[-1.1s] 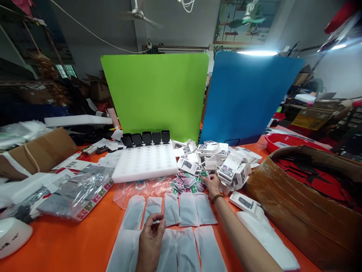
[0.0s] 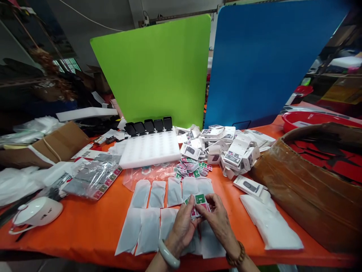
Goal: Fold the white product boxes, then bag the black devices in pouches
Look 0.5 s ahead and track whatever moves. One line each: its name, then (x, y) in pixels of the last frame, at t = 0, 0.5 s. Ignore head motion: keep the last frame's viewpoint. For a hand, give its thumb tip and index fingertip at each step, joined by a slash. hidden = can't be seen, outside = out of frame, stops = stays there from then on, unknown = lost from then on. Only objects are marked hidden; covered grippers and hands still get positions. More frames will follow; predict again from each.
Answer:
bunch of small green and pink cards: (198, 205) (182, 213)
left hand: (195, 195)/(200, 199) (185, 212)/(186, 211)
right hand: (197, 204)/(203, 200) (189, 208)/(190, 213)

